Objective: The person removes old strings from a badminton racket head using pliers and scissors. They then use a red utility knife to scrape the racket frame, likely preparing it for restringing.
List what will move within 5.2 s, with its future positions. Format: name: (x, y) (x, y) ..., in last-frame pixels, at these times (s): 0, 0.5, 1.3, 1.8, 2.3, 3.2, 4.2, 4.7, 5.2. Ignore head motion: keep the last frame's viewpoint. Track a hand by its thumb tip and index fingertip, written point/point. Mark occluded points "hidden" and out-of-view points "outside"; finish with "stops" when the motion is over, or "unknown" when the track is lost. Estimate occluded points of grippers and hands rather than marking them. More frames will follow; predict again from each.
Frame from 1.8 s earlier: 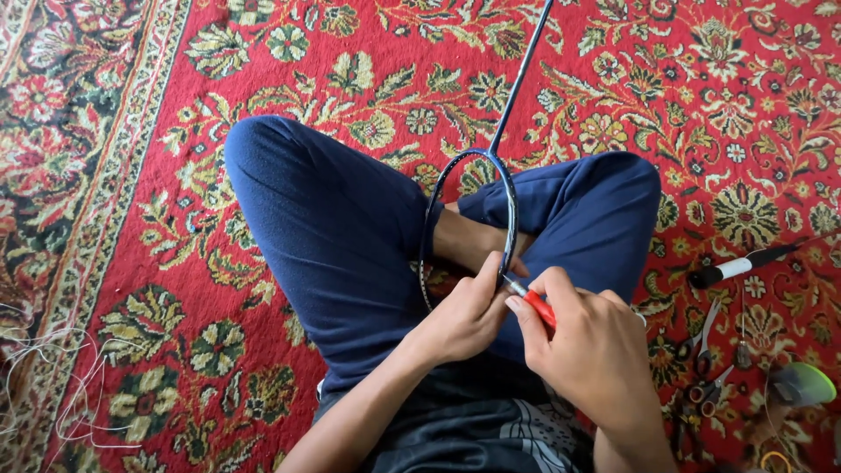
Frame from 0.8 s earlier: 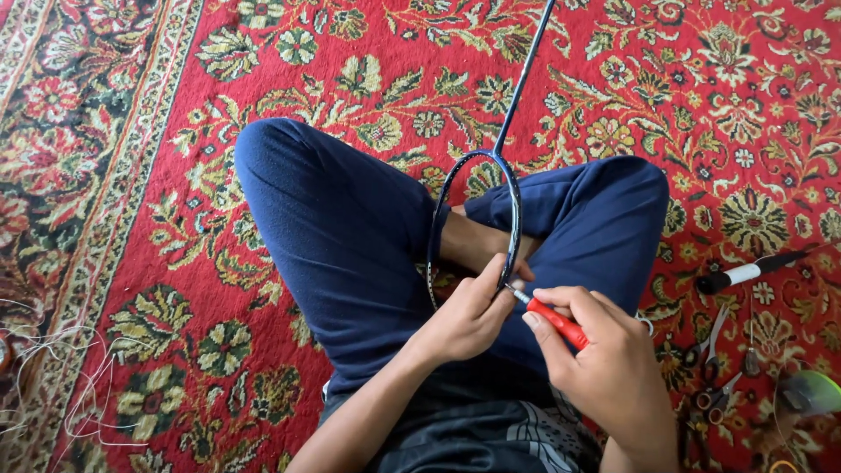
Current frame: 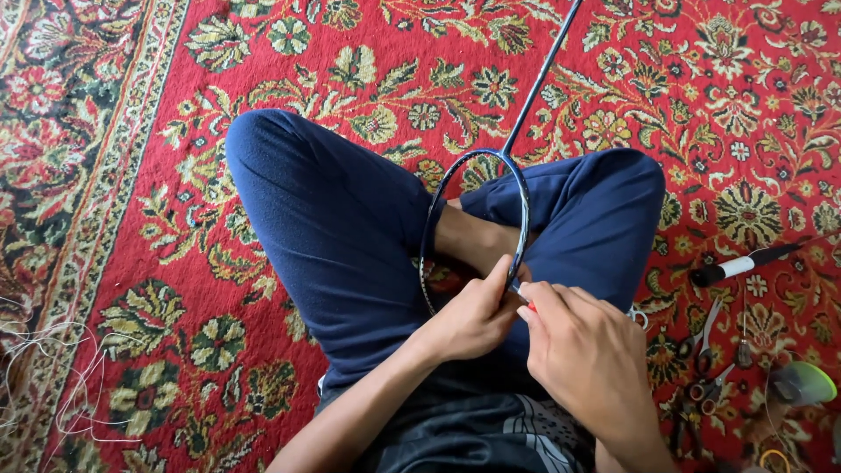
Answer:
blue badminton racket: (505, 154) (492, 148) (479, 148) (482, 152) (481, 154) (474, 152) stops
red utility knife: (532, 306) (536, 303) (554, 308) (539, 310) (538, 308) (554, 308) (537, 313) (522, 306) (530, 304)
left hand: (519, 307)/(527, 287) (512, 292)/(526, 281) (510, 283)/(528, 273) (519, 311)/(526, 280) (520, 317)/(525, 282) (507, 290)/(520, 277) (504, 301)/(519, 284) (519, 337)/(516, 292) (507, 315)/(518, 281)
right hand: (530, 313)/(527, 292) (528, 312)/(530, 279) (540, 310)/(538, 292) (523, 312)/(533, 305) (524, 307)/(544, 314) (539, 311)/(544, 290) (521, 314)/(525, 293) (519, 311)/(517, 295) (523, 308)/(521, 286)

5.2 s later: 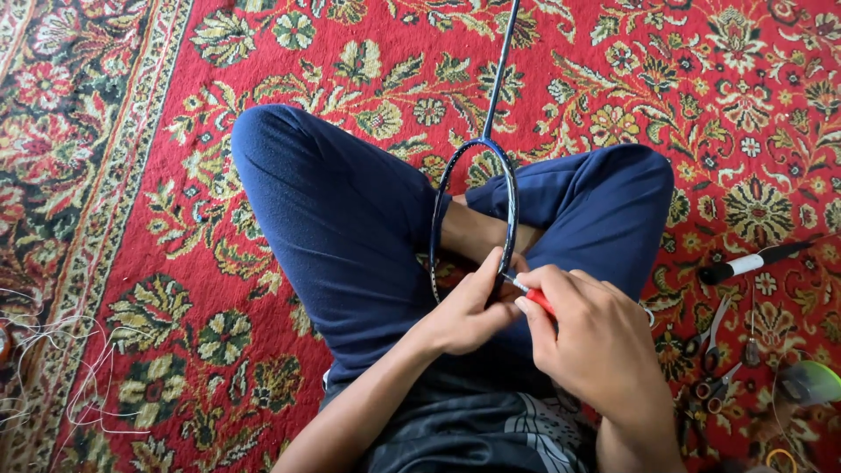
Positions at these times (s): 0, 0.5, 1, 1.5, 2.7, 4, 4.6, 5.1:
red utility knife: (537, 300) (556, 303) (547, 303) (534, 302) (550, 307) (538, 302) (561, 307) (547, 308)
left hand: (514, 310)/(525, 276) (503, 287)/(521, 266) (506, 285)/(520, 270) (461, 271)/(517, 280) (501, 294)/(529, 260) (512, 303)/(525, 280) (507, 292)/(521, 275) (512, 289)/(525, 284)
right hand: (530, 303)/(528, 281) (544, 306)/(548, 285) (529, 305)/(535, 278) (517, 294)/(535, 296) (535, 311)/(539, 291) (532, 302)/(525, 287) (549, 309)/(547, 291) (539, 314)/(540, 297)

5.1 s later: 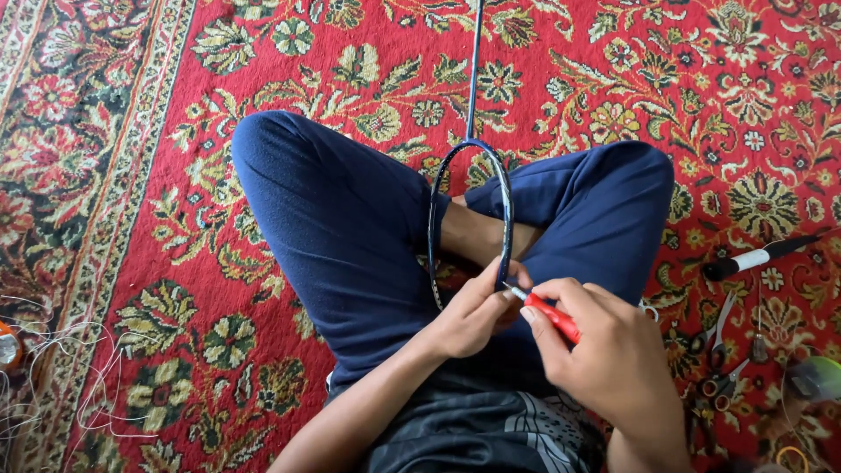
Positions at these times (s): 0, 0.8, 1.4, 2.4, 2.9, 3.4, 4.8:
blue badminton racket: (470, 141) (465, 139) (455, 148) (454, 145) (454, 146) (454, 143) (470, 145)
red utility knife: (547, 311) (532, 303) (554, 310) (531, 311) (533, 308) (555, 316) (543, 307)
left hand: (513, 292)/(526, 287) (521, 316)/(528, 283) (511, 307)/(524, 286) (523, 327)/(521, 292) (513, 316)/(524, 285) (509, 298)/(524, 286) (510, 312)/(533, 290)
right hand: (539, 317)/(539, 300) (531, 306)/(528, 291) (543, 318)/(546, 295) (523, 311)/(527, 306) (519, 307)/(540, 312) (539, 323)/(543, 297) (535, 313)/(536, 297)

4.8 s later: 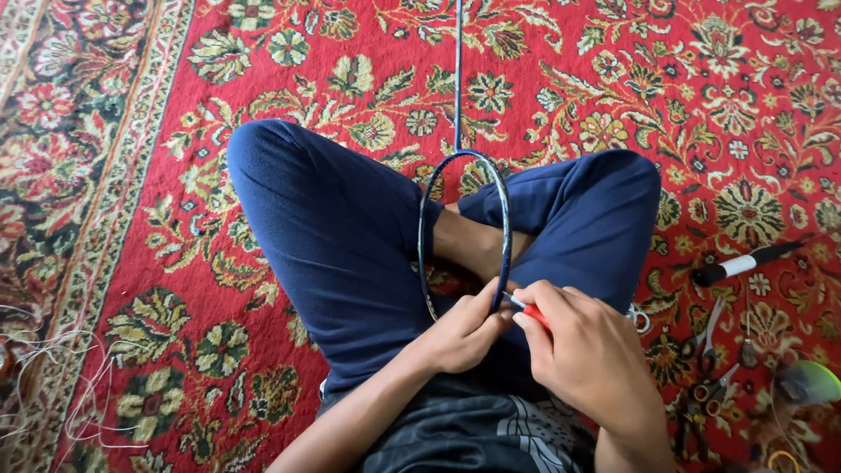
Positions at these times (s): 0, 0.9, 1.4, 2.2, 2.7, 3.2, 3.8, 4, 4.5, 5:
blue badminton racket: (459, 152) (445, 161) (447, 157) (440, 152) (440, 153) (446, 155) (445, 159) (444, 161) (431, 158) (431, 158)
red utility knife: (532, 311) (546, 322) (530, 321) (554, 326) (543, 326) (526, 329) (524, 333) (524, 331) (517, 318) (550, 318)
left hand: (500, 317)/(521, 295) (505, 312)/(519, 304) (507, 318)/(517, 305) (502, 310)/(516, 302) (502, 311)/(515, 305) (511, 338)/(514, 306) (514, 345)/(510, 310) (514, 345)/(509, 311) (499, 339)/(514, 295) (496, 317)/(512, 305)
right hand: (524, 317)/(525, 302) (530, 324)/(530, 305) (514, 318)/(531, 317) (535, 331)/(538, 306) (525, 328)/(530, 311) (516, 331)/(521, 323) (509, 327)/(528, 336) (509, 327)/(521, 337) (516, 322)/(515, 335) (533, 326)/(539, 307)

